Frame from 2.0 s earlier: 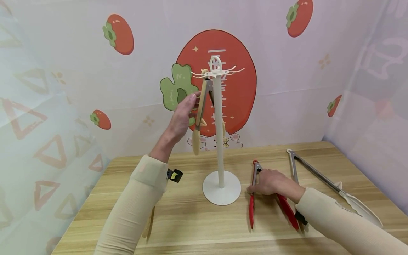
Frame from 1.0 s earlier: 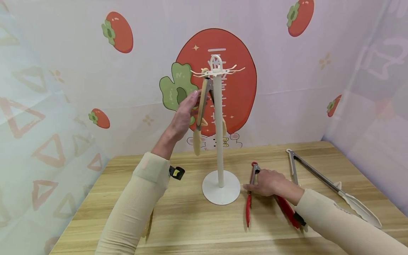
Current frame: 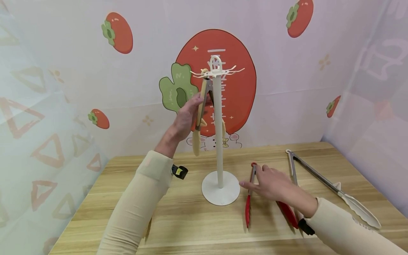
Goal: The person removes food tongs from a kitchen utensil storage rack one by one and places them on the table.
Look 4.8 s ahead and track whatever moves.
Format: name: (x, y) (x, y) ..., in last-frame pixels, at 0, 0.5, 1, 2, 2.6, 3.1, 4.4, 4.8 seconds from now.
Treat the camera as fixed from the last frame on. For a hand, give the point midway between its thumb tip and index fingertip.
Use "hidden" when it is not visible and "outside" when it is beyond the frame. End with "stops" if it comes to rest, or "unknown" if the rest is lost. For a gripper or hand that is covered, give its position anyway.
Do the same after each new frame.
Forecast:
steel tongs with cream tips: (199, 113) (198, 115) (196, 116) (194, 116) (185, 119) (182, 131) (186, 162) (186, 173)
left hand: (203, 95) (202, 95) (199, 95) (195, 94) (183, 96) (178, 110) (178, 146) (177, 156)
right hand: (246, 177) (245, 178) (244, 177) (239, 179) (237, 178) stops

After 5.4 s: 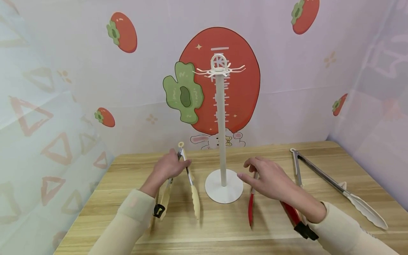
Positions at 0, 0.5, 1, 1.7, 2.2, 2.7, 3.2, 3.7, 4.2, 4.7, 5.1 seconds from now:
steel tongs with cream tips: (191, 178) (193, 183) (192, 185) (192, 190) stops
left hand: (180, 162) (180, 165) (179, 166) (183, 178) (184, 179) (183, 180) (183, 180) (183, 180) (180, 174) (166, 160) (159, 159)

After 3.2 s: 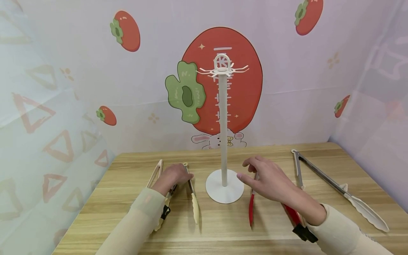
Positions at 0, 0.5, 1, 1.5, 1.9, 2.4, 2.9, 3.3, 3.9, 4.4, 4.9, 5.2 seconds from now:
steel tongs with cream tips: (193, 191) (193, 192) (192, 191) (192, 191) (192, 191) (192, 191) (192, 191) (192, 192) (189, 187) (184, 173) (191, 170) (193, 169)
left hand: (184, 179) (184, 179) (181, 174) (167, 159) (161, 159) (163, 162) (183, 177) (186, 185) (184, 182) (179, 159) stops
right hand: (239, 173) (238, 174) (240, 173) (245, 172) (249, 172) (250, 173) (249, 175) (248, 175) (244, 177) stops

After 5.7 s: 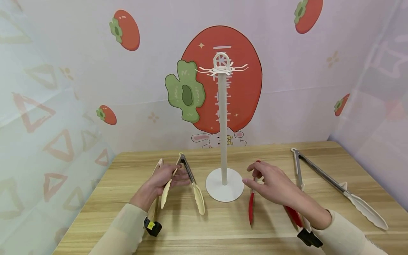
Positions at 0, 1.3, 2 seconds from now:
left hand: (178, 168) (181, 172) (174, 179)
right hand: (243, 177) (251, 181) (254, 183)

